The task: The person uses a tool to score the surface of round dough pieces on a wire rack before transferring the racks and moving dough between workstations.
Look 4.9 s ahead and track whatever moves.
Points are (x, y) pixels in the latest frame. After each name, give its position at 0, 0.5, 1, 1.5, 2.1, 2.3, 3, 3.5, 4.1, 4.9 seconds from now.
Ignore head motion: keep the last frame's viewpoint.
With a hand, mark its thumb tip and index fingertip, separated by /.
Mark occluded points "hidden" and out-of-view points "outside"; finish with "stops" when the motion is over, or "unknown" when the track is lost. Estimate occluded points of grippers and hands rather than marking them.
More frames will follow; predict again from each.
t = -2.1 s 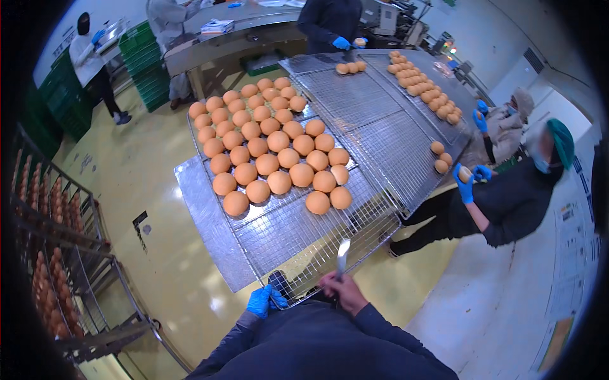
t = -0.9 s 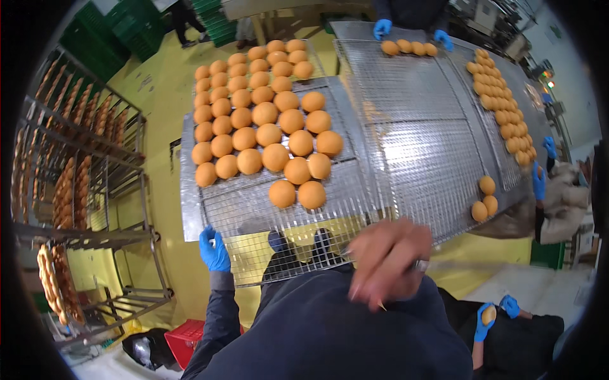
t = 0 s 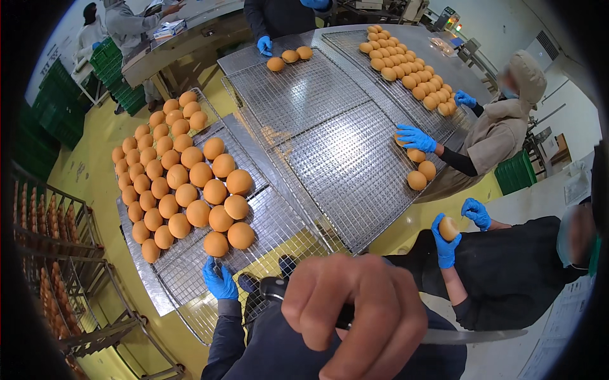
black-handled knife: (400, 330) (392, 338) (392, 367) (391, 374) (387, 356) (455, 344) (445, 317) (401, 329) (450, 329) (463, 296)

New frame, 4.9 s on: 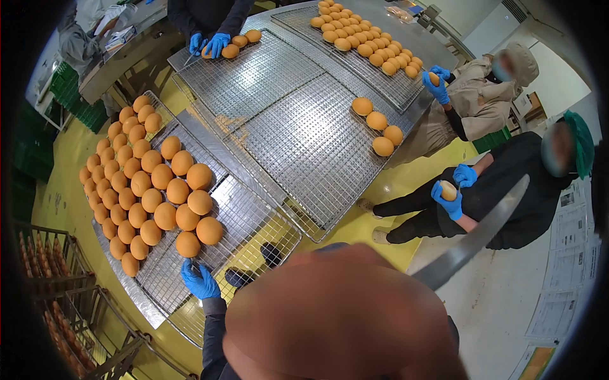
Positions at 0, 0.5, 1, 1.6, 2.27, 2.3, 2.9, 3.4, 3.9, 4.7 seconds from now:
black-handled knife: (428, 277) (291, 208) (274, 253) (285, 273) (306, 269) (305, 267) (302, 268) (297, 259) (303, 246) (233, 287)
round bun with cracked top: (141, 183) (141, 183) (141, 183) (141, 183) (141, 183) (141, 183) (142, 127) (148, 119) (150, 132) (229, 313)
round golden bun: (200, 202) (200, 202) (200, 202) (225, 207) (228, 213) stops
left hand: (201, 267)/(190, 258) (204, 264)/(191, 257) (197, 239)/(180, 231) (219, 192)/(203, 176) (149, 178)/(133, 175) (148, 178)/(131, 175) (147, 122)/(139, 112) (160, 129)/(150, 111) (155, 134)/(145, 122) (231, 316)/(218, 298)
right hand: outside (258, 240)/(249, 234) (274, 272)/(273, 271) (286, 285)/(283, 283) (304, 283)/(304, 282) (304, 281)/(303, 280) (298, 278)/(298, 281) (297, 269)/(291, 256) (294, 261)/(292, 253) (233, 315)/(232, 305)

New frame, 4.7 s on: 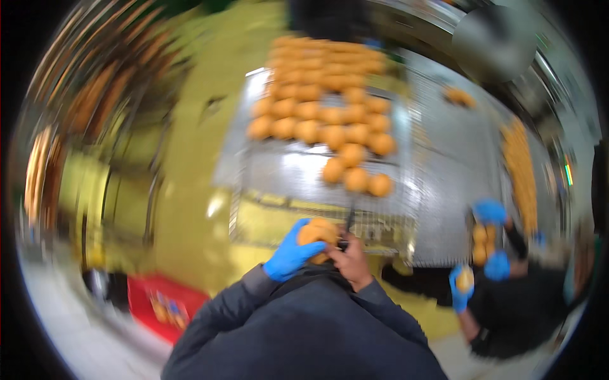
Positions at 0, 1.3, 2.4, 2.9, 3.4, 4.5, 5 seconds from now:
black-handled knife: (347, 228) (360, 259) (387, 230) (414, 207) (398, 208) (410, 212) (432, 234)
round golden bun: (333, 171) (330, 169) (327, 175) (351, 182) (374, 190) (373, 198) (431, 222)
left hand: (324, 243)/(318, 222) (338, 190)/(340, 165) (348, 203)/(339, 176) (326, 159)/(351, 162) (361, 174)/(372, 174) (364, 186)/(375, 183) (363, 193)/(368, 172)
right hand: (324, 244)/(323, 238) (353, 276)/(352, 270) (385, 240)/(380, 237) (413, 217)/(407, 214) (402, 209)/(402, 212) (406, 217)/(409, 216) (429, 224)/(430, 226)

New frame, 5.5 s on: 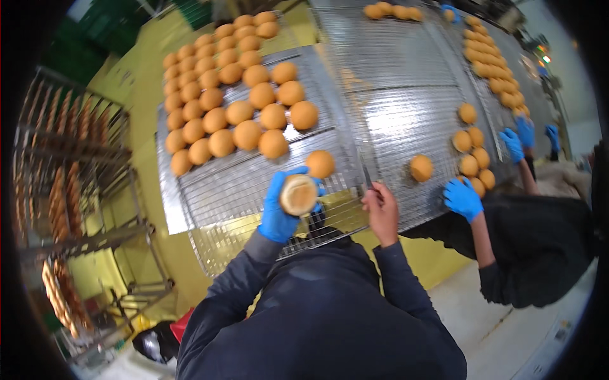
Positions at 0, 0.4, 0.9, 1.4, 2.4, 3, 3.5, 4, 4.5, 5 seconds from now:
black-handled knife: (369, 185) (353, 206) (358, 204) (459, 159) (485, 181) (487, 190) (471, 204) (338, 187) (353, 181) (353, 197)
round golden bun: (299, 195) (296, 201) (321, 197) (453, 163) (447, 141) stops
round golden bun: (320, 163) (320, 163) (320, 163) (320, 163) (320, 163) (319, 164) (319, 170) (291, 199) (287, 202) (302, 204)
left hand: (275, 173)/(304, 171) (272, 181)/(304, 178) (308, 192)/(316, 177) (334, 207)/(336, 188) (315, 197)/(314, 176) (315, 184)/(317, 156) (324, 169)/(321, 154) (269, 179)/(296, 173) (261, 184)/(290, 176) (294, 191)/(305, 184)
right hand: (362, 196)/(367, 186) (348, 200)/(348, 201) (339, 212)/(349, 195) (448, 160)/(461, 159) (472, 178)/(481, 180) (478, 185)/(484, 185) (462, 196)/(463, 196) (337, 196)/(335, 197) (344, 186)/(345, 188) (335, 211)/(340, 199)

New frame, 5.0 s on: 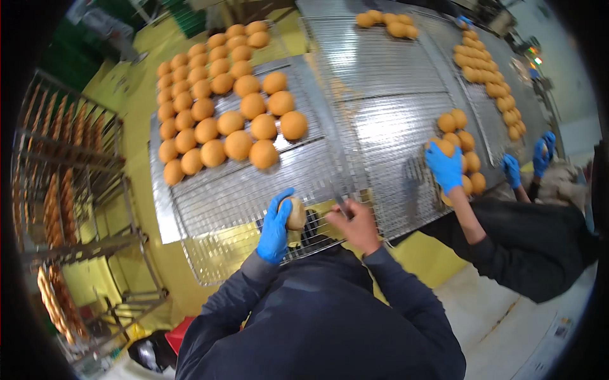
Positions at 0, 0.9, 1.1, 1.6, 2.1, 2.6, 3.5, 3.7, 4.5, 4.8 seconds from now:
black-handled knife: (344, 206) (361, 199) (349, 213) (342, 198) (346, 208) (404, 166) (418, 169) (425, 171) (431, 206) (440, 215)
round golden bun: (293, 213) (415, 195) (415, 195) (415, 195) (415, 195) (415, 195) (415, 195) (415, 195) (442, 201) (432, 189)
round golden bun: (264, 154) (291, 202) (288, 211) (282, 211) (288, 210) (398, 173) (411, 172) (419, 175) (429, 173) (429, 173)
round golden bun: (293, 125) (293, 125) (293, 125) (293, 125) (293, 125) (295, 124) (308, 203) (309, 204) (309, 205) (303, 203)
left hand: (285, 201)/(296, 193) (269, 181)/(294, 179) (261, 190)/(293, 188) (258, 194)/(281, 186) (273, 195)/(286, 187) (314, 133)/(312, 109) (313, 215)/(316, 188) (314, 215)/(317, 188) (313, 216)/(314, 188) (300, 198)/(301, 182)
right hand: (325, 220)/(331, 208) (359, 207)/(356, 205) (333, 210)/(332, 211) (338, 204)/(339, 205) (336, 217)/(339, 215) (394, 173)/(408, 164) (406, 178)/(421, 165) (413, 181)/(426, 168) (424, 210)/(428, 199) (431, 213)/(437, 210)

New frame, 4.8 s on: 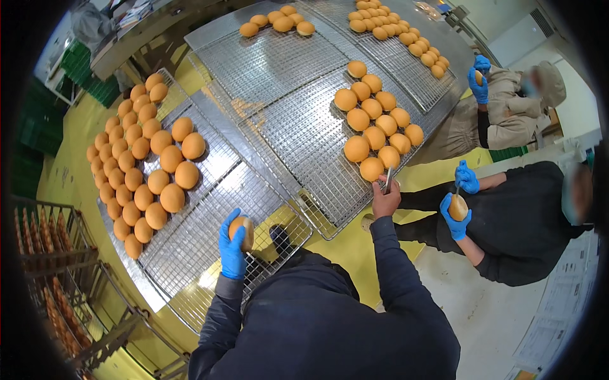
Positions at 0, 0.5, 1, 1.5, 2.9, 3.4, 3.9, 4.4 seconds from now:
black-handled knife: (388, 182) (286, 246) (289, 224) (266, 211) (269, 209) (284, 217) (268, 232) (345, 192)
round golden bun: (241, 233) (237, 239) (231, 243) (262, 218) (372, 171) stops
round golden bun: (172, 198) (172, 198) (172, 198) (172, 198) (233, 238) (227, 238) (238, 238) (330, 192)
left hand: (240, 228)/(237, 212) (209, 231)/(233, 215) (204, 234)/(230, 220) (245, 227)/(243, 210) (210, 231)/(230, 217) (205, 234)/(223, 218) (215, 228)/(237, 218) (224, 193)/(213, 171)
right hand: (378, 184)/(383, 179) (276, 233)/(277, 232) (267, 229)/(264, 230) (262, 223)/(269, 197) (264, 218)/(265, 220) (263, 223)/(270, 224) (268, 227)/(274, 226) (325, 194)/(338, 186)

